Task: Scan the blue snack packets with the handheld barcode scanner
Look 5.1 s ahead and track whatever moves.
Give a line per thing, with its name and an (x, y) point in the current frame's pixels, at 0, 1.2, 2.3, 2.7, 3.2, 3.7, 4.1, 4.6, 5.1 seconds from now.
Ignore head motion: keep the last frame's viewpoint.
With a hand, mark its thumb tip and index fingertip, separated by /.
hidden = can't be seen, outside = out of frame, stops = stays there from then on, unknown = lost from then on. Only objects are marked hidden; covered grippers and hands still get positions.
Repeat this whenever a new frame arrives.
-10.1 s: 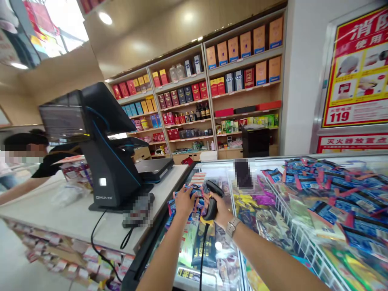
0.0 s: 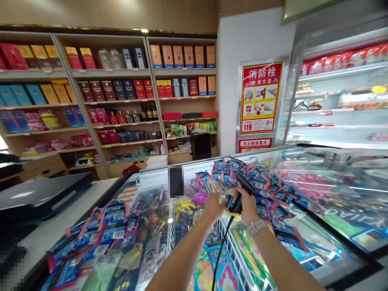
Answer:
black and yellow barcode scanner: (241, 192) (195, 215) (133, 223) (188, 202) (250, 189) (222, 198) (192, 209) (193, 215) (155, 213)
blue snack packet with pink edges: (226, 200) (172, 205) (116, 226) hidden hidden hidden hidden hidden hidden
blue snack packet with pink edges: hidden hidden hidden hidden (238, 193) (194, 199) (168, 201) (170, 203) (124, 218)
left hand: (225, 201)/(224, 195) (169, 205)/(170, 207) (110, 223)/(118, 215) (150, 210)/(156, 202) (238, 193)/(237, 193) (192, 198)/(185, 203) (165, 205)/(161, 211) (166, 205)/(163, 211) (122, 217)/(123, 211)
right hand: (235, 187)/(238, 188) (187, 221)/(193, 227) (130, 217)/(131, 217) (183, 197)/(184, 197) (245, 183)/(249, 184) (215, 194)/(217, 196) (185, 217)/(191, 223) (188, 223)/(195, 233) (147, 212)/(147, 214)

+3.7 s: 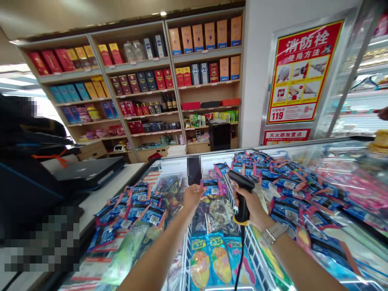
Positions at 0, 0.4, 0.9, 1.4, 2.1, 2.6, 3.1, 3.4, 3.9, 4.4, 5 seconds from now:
black and yellow barcode scanner: (242, 192) (210, 198) (210, 204) (174, 198) (249, 183) (280, 181) (229, 194) (211, 201) (214, 208) (181, 208) (193, 201)
blue snack packet with pink edges: (211, 188) (186, 187) (188, 189) (148, 198) hidden hidden hidden hidden hidden hidden hidden
blue snack packet with pink edges: hidden hidden hidden hidden hidden (266, 172) (203, 189) (188, 192) (190, 193) (158, 207) hidden
left hand: (209, 187)/(202, 192) (183, 191)/(179, 196) (184, 191)/(181, 196) (146, 197)/(147, 191) (210, 192)/(215, 189) (267, 174)/(266, 171) (200, 183)/(198, 190) (182, 190)/(183, 195) (185, 191)/(183, 196) (155, 204)/(159, 197) (160, 210)/(163, 195)
right hand: (234, 186)/(236, 188) (202, 205)/(208, 212) (205, 211)/(212, 221) (167, 196)/(167, 197) (243, 177)/(245, 179) (276, 174)/(279, 178) (222, 192)/(224, 195) (204, 209)/(210, 215) (209, 216)/(215, 223) (175, 206)/(175, 207) (188, 197)/(188, 197)

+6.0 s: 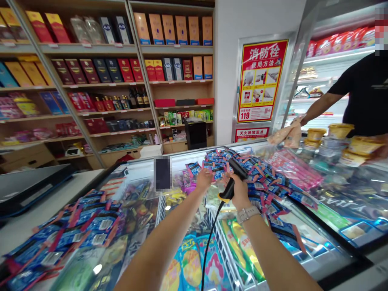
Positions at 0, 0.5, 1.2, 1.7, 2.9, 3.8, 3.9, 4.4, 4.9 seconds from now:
black and yellow barcode scanner: (234, 177) (177, 215) (173, 219) (102, 235) (239, 180) (179, 211) (174, 214) (173, 211) (96, 228)
blue snack packet with pink edges: (216, 174) (155, 205) (150, 209) (75, 240) hidden hidden hidden hidden hidden
blue snack packet with pink edges: hidden hidden hidden hidden (227, 182) (145, 200) (148, 204) (147, 203) (66, 236)
left hand: (216, 173)/(211, 175) (149, 204)/(149, 208) (142, 206)/(143, 209) (73, 257)/(83, 241) (229, 183)/(225, 185) (142, 203)/(146, 204) (143, 203)/(147, 203) (147, 203)/(148, 206) (68, 241)/(72, 226)
right hand: (228, 172)/(230, 174) (166, 222)/(173, 229) (159, 221)/(165, 222) (91, 234)/(94, 233) (234, 175)/(236, 177) (167, 217)/(174, 222) (165, 224)/(173, 230) (163, 223)/(169, 227) (86, 228)/(87, 227)

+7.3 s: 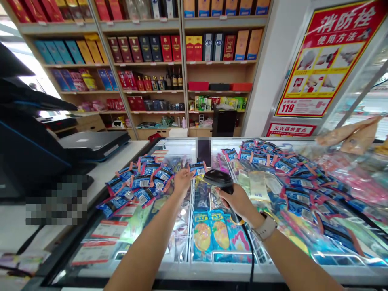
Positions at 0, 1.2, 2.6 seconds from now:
black and yellow barcode scanner: (222, 183) (167, 182) (285, 171)
blue snack packet with pink edges: (198, 169) (149, 179) hidden
left hand: (197, 171)/(192, 175) (149, 184)/(151, 172) (261, 177)/(255, 166)
right hand: (215, 190)/(222, 199) (163, 176)/(161, 178) (284, 166)/(279, 167)

